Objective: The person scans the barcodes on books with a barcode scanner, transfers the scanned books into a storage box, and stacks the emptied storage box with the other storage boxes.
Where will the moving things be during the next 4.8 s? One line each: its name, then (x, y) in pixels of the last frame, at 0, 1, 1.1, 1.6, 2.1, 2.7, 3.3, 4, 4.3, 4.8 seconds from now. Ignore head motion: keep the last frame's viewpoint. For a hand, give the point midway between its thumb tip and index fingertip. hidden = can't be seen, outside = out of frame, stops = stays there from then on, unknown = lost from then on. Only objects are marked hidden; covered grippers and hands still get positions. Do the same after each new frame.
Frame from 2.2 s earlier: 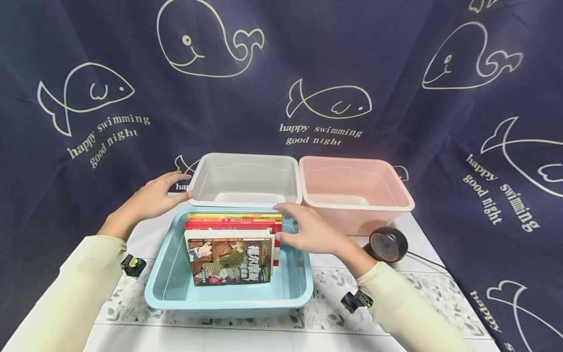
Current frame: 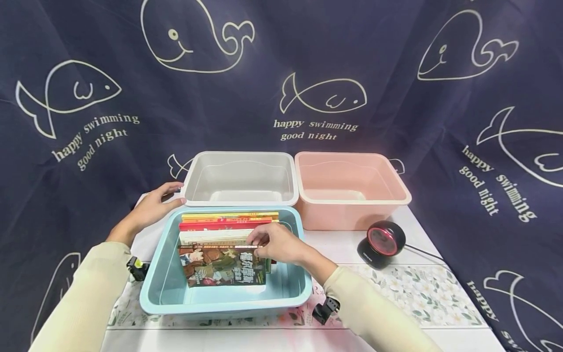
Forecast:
brown illustrated comic book: (223, 265) (227, 269) (228, 264) (249, 214) (306, 203) (356, 218) (371, 265) (376, 274) (374, 246) (351, 207)
right hand: (256, 250) (255, 245) (259, 240) (292, 199) (347, 193) (403, 215) (414, 264) (420, 277) (419, 248) (398, 199)

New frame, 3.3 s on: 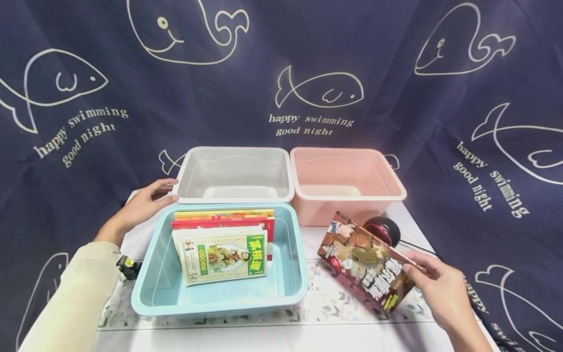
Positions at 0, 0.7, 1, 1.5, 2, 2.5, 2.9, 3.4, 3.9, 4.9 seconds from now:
brown illustrated comic book: (368, 262) (373, 271) (371, 243) (350, 205) (322, 184) (287, 166) (257, 162) (238, 170) (231, 179) (230, 193)
right hand: (410, 261) (415, 273) (415, 245) (395, 197) (362, 168) (325, 147) (293, 142) (269, 148) (262, 159) (247, 189)

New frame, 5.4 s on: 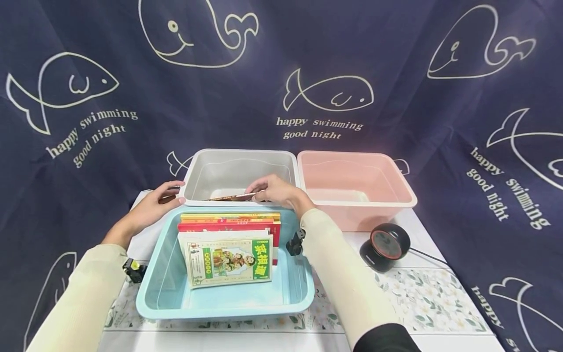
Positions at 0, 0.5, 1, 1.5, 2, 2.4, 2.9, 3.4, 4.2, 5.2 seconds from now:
right hand: (254, 197) (257, 200) (258, 201) (263, 189) (270, 219) (268, 233) (268, 236) (262, 242) (251, 253) (258, 233)

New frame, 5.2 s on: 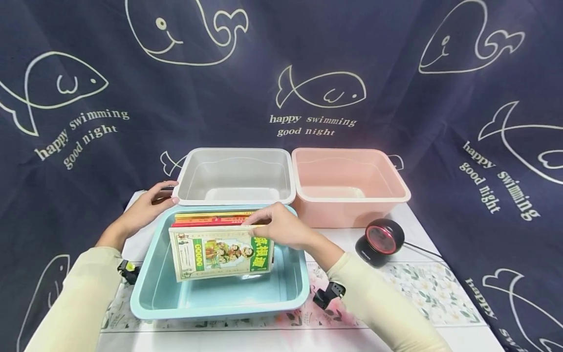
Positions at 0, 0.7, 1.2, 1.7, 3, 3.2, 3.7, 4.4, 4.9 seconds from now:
cream book with bright green title panel: (221, 252) (261, 204) (302, 205) (335, 223) (378, 295) (378, 289) (366, 232) (322, 172) (284, 154)
right hand: (252, 232) (298, 189) (342, 196) (375, 216) (415, 293) (415, 288) (409, 232) (364, 163) (320, 143)

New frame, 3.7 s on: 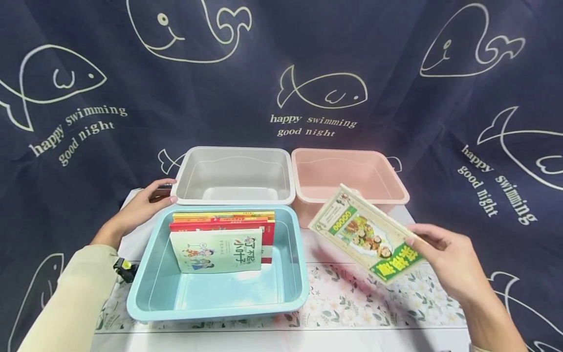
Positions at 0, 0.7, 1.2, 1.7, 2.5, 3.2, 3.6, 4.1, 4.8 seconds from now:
cream book with bright green title panel: (367, 234) (324, 173) (286, 154) (251, 159) (232, 184) (222, 194) stops
right hand: (410, 235) (366, 165) (322, 144) (280, 145) (255, 173) (243, 192) (242, 196) (243, 198) (251, 185)

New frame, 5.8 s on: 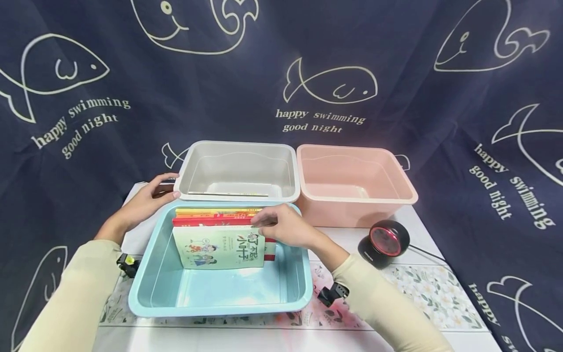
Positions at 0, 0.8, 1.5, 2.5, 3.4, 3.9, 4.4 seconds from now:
pale green book with cartoon children: (220, 247) (219, 249) (218, 253) (223, 246) (258, 201) (312, 198) (347, 218)
right hand: (259, 228) (254, 231) (246, 239) (253, 230) (300, 189) (354, 193) (393, 213)

